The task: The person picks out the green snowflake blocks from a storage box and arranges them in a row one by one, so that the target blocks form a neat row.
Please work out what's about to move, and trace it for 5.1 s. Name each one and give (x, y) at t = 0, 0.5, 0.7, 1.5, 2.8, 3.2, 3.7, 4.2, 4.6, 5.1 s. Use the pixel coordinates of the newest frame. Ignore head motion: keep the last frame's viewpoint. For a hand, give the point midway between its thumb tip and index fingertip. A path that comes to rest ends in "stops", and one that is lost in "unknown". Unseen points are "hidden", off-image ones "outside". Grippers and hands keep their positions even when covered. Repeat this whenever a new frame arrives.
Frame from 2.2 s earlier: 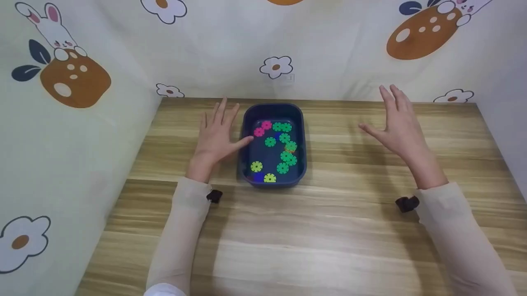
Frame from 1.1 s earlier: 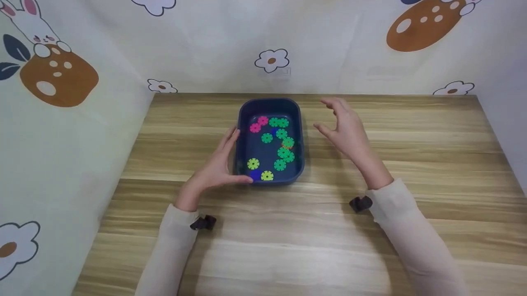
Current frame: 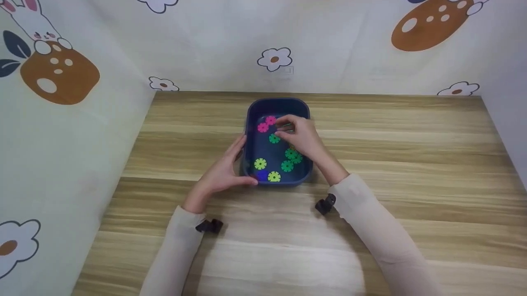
green snowflake block: (274, 139) (274, 139) (272, 140) (271, 153) (267, 150) (267, 147) (271, 141) (277, 133) (283, 127) (291, 121)
right hand: (272, 130) (267, 135) (267, 140) (269, 155) (264, 147) (264, 143) (269, 136) (276, 130) (282, 124) (291, 117)

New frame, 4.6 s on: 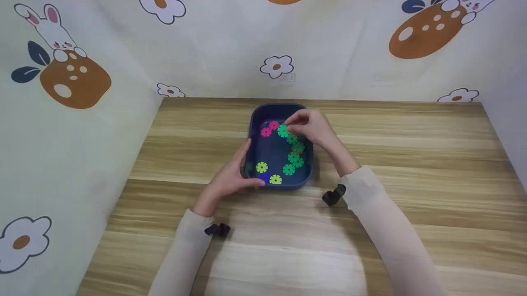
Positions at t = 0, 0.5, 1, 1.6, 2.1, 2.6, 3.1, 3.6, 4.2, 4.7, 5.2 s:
green snowflake block: (283, 131) (291, 125) (300, 119) (311, 114) (318, 113) (323, 114) (326, 116) (327, 119) (327, 124) stops
right hand: (284, 128) (292, 122) (302, 117) (313, 113) (320, 112) (325, 114) (328, 116) (330, 119) (331, 124) stops

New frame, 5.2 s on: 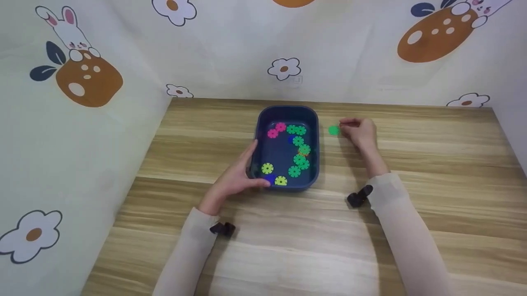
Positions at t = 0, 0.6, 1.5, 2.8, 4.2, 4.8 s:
green snowflake block: (299, 160) (299, 160) (299, 160) (299, 160) (281, 165) (276, 174)
right hand: (339, 127) (337, 125) (329, 122) (309, 130) (275, 169) (276, 173)

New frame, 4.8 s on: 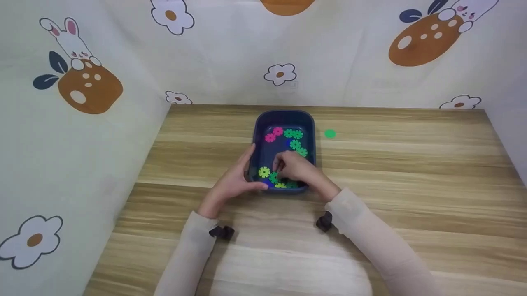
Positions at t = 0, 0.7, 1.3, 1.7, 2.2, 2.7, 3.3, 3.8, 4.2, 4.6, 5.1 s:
green snowflake block: (274, 177) (269, 166) (283, 143) (297, 132) (313, 124) (328, 120) (337, 124) (340, 128) (341, 132) stops
right hand: (274, 176) (269, 164) (284, 140) (298, 130) (314, 123) (330, 120) (340, 124) (343, 129) (344, 133) (344, 133) (342, 128)

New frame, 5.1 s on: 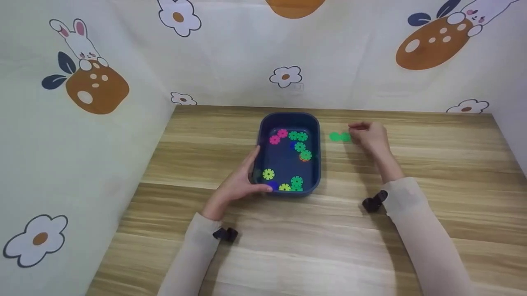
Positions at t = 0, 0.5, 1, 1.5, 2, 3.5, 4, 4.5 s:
green snowflake block: (296, 181) (296, 181) (296, 181) (296, 181) (296, 181) (278, 175) (281, 162) (294, 144)
right hand: (347, 131) (335, 130) (322, 134) (305, 143) (285, 165) (276, 172) (279, 161) (293, 142)

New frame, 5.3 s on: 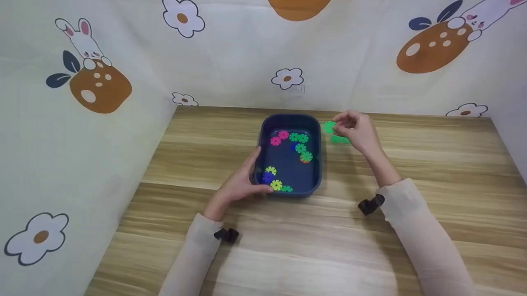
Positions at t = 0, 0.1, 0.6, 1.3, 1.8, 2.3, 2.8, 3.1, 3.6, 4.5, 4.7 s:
green snowflake block: (329, 127) (334, 127) (348, 128) (358, 138) stops
green snowflake block: (301, 148) (301, 148) (301, 148) (301, 148) (301, 148) (301, 148) (301, 148) (301, 148) (301, 148) (278, 155) (276, 155)
right hand: (331, 127) (334, 126) (348, 128) (361, 138) (361, 143) (360, 143) (353, 134) (335, 130) (305, 133) (280, 154) (277, 158)

